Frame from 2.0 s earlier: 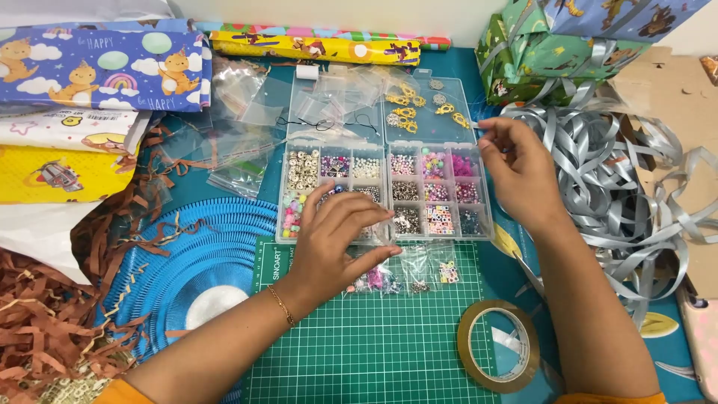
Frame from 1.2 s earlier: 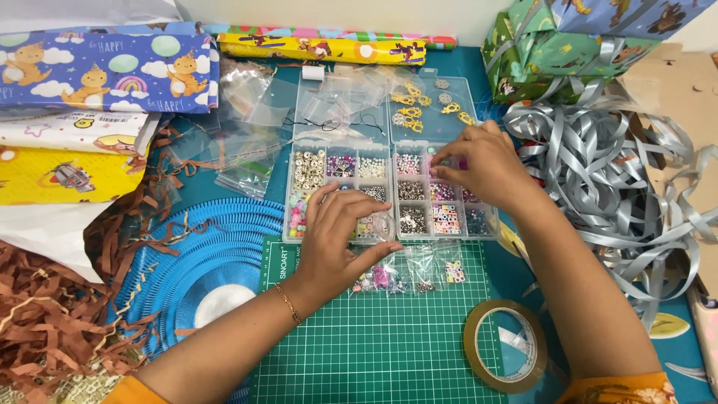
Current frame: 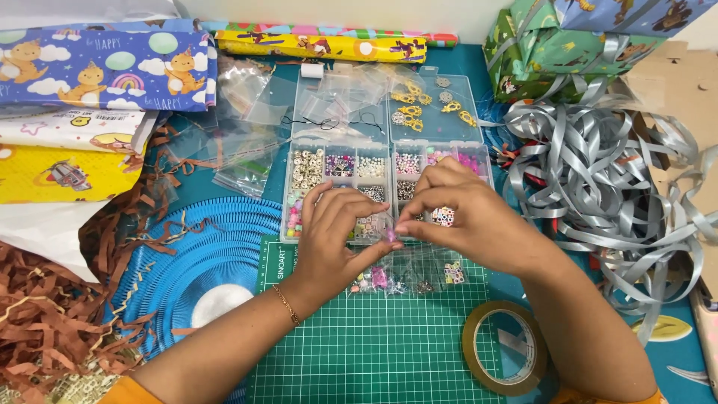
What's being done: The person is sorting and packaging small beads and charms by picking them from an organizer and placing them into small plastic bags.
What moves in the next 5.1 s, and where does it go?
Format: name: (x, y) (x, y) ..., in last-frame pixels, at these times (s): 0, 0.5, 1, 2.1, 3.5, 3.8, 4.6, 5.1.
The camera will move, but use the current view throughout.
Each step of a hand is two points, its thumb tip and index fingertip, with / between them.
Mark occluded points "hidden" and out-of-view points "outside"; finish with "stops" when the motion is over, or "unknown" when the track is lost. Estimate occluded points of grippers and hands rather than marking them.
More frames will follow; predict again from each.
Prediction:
small clear plastic bag with purple beads: (376, 226) (363, 214) (327, 173) (374, 221) (372, 218) (373, 218) (369, 208) (370, 216)
purple bead: hidden hidden hidden hidden (435, 177) (418, 198) hidden hidden
left hand: (401, 241)/(386, 208) (379, 228)/(365, 191) (351, 192)/(321, 150) (395, 238)/(383, 201) (395, 234)/(380, 197) (394, 236)/(381, 198) (385, 228)/(371, 189) (393, 234)/(378, 191)
right hand: (402, 230)/(403, 226) (403, 245)/(400, 241) (334, 272)/(332, 268) (453, 173)/(451, 171) (442, 183)/(438, 178) (426, 200)/(413, 200) (460, 154)/(453, 150) (377, 238)/(377, 226)

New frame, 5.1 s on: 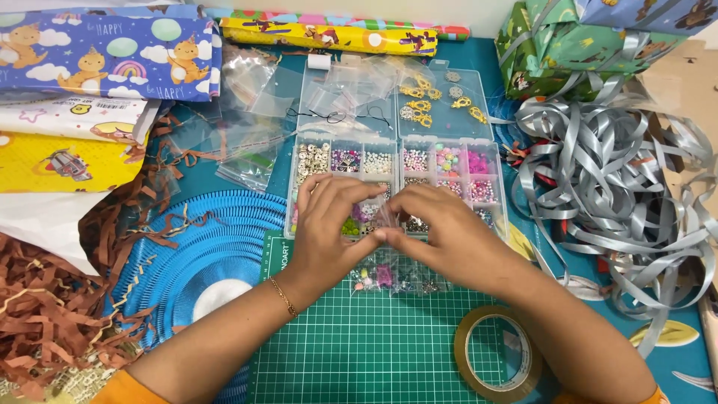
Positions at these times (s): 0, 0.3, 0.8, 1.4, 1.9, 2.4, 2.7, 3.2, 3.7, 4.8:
small clear plastic bag with purple beads: (376, 213) (381, 216) (382, 234) (335, 275) (341, 273) stops
small clear plastic bag with pastel beads: hidden hidden hidden hidden hidden hidden (403, 133) (394, 212) (375, 180) (373, 195)
left hand: (399, 232)/(385, 187) (393, 217)/(390, 196) (360, 196)/(381, 190) (316, 171)/(343, 167) (322, 172)/(356, 175) (328, 175)/(361, 182) (369, 192)/(343, 138) (391, 219)/(389, 202) (375, 198)/(380, 195) (376, 209)/(364, 222)
right hand: (383, 236)/(383, 223) (400, 210)/(392, 216) (398, 236)/(396, 245) (368, 296)/(337, 284) (437, 136)/(428, 125) (430, 78)/(423, 69) (410, 143)/(406, 118) (410, 209)/(413, 215) (386, 195)/(390, 199) (387, 197)/(390, 202)

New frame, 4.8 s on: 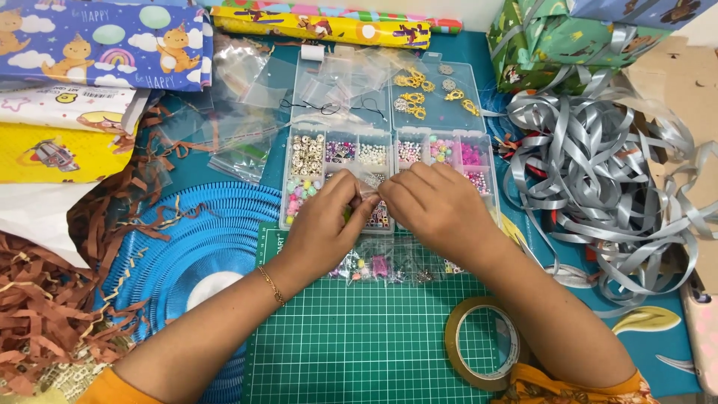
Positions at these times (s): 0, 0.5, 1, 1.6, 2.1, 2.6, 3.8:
small clear plastic bag with pastel beads: (369, 185) (374, 199) (375, 199) (373, 191) (372, 193) (374, 199) (375, 200)
pale pink bead: hidden hidden hidden hidden (444, 153) (399, 194) hidden
left hand: (372, 199)/(360, 213) (378, 206)/(383, 171) (387, 209)/(386, 179) (388, 212)/(375, 172) (391, 213)/(382, 173) (391, 215)/(382, 181) (392, 220)/(383, 180)
right hand: (384, 187)/(387, 192) (384, 207)/(388, 210) (391, 205)/(394, 207) (456, 150)/(456, 142) (450, 159)/(437, 154) (400, 203)/(395, 189) (459, 153)/(456, 145)

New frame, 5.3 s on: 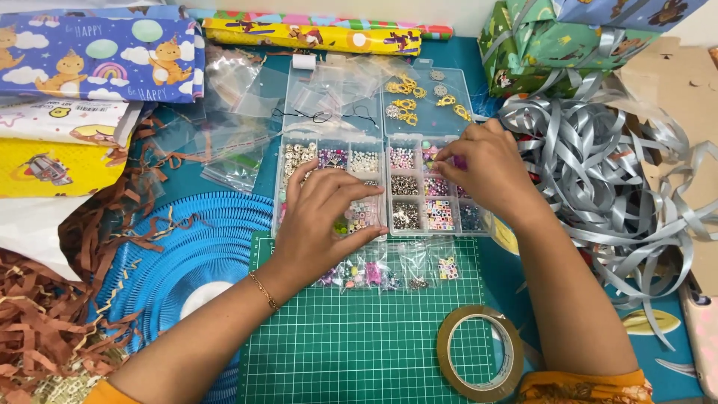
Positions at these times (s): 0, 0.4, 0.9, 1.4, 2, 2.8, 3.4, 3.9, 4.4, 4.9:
right hand: (442, 168)/(444, 162) (436, 166)/(438, 159) (390, 201)/(385, 186) (429, 150)/(437, 149) (434, 159)/(440, 153) (447, 149)/(449, 151) (442, 163)/(444, 160) (454, 164)/(449, 159) (454, 157)/(451, 150) (441, 156)/(446, 149)

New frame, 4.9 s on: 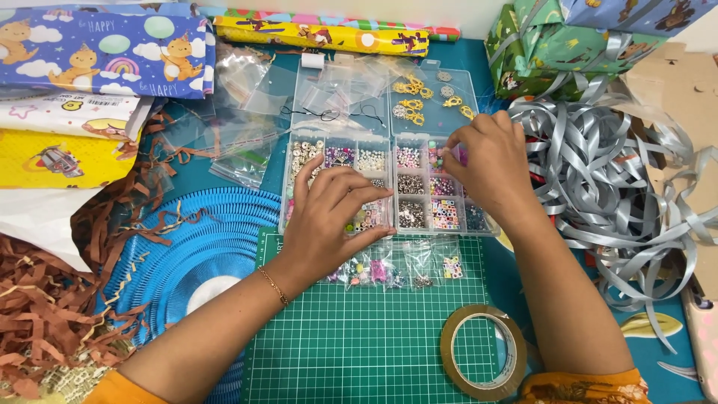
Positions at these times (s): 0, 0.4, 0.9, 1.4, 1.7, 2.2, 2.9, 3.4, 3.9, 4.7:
right hand: (447, 155)/(452, 148) (454, 164)/(448, 160) (446, 167)/(440, 163) (439, 167)/(439, 163) (429, 166)/(435, 162) (446, 157)/(447, 154) (453, 152)/(445, 158) (433, 158)/(436, 154) (427, 155)/(429, 148) (397, 210)/(394, 199)

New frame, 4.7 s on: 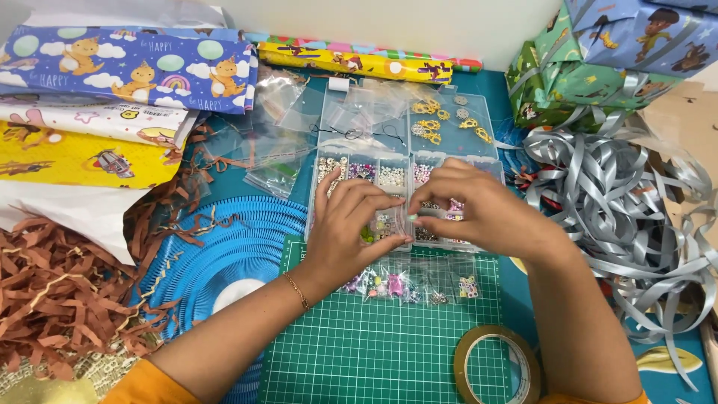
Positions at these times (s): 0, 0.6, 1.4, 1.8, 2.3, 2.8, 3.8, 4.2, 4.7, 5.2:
small clear plastic bag with pastel beads: (387, 222) (353, 175) (315, 160) (315, 160) (311, 158) (314, 159) (327, 165) (332, 168) (366, 215) (325, 260)
left hand: (407, 237)/(401, 201) (378, 187)/(354, 154) (341, 162)/(313, 132) (340, 161)/(314, 131) (337, 156)/(309, 128) (340, 159)/(314, 130) (351, 167)/(332, 138) (357, 174)/(339, 144) (311, 143)/(330, 134) (306, 146)/(324, 142)
right hand: (417, 225)/(415, 213) (438, 187)/(429, 179) (347, 219)/(358, 213) (341, 220)/(341, 214) (340, 217)/(340, 210) (334, 232)/(340, 227) (349, 162)/(343, 155) (353, 164)/(350, 166) (370, 199)/(362, 202) (341, 270)/(340, 274)

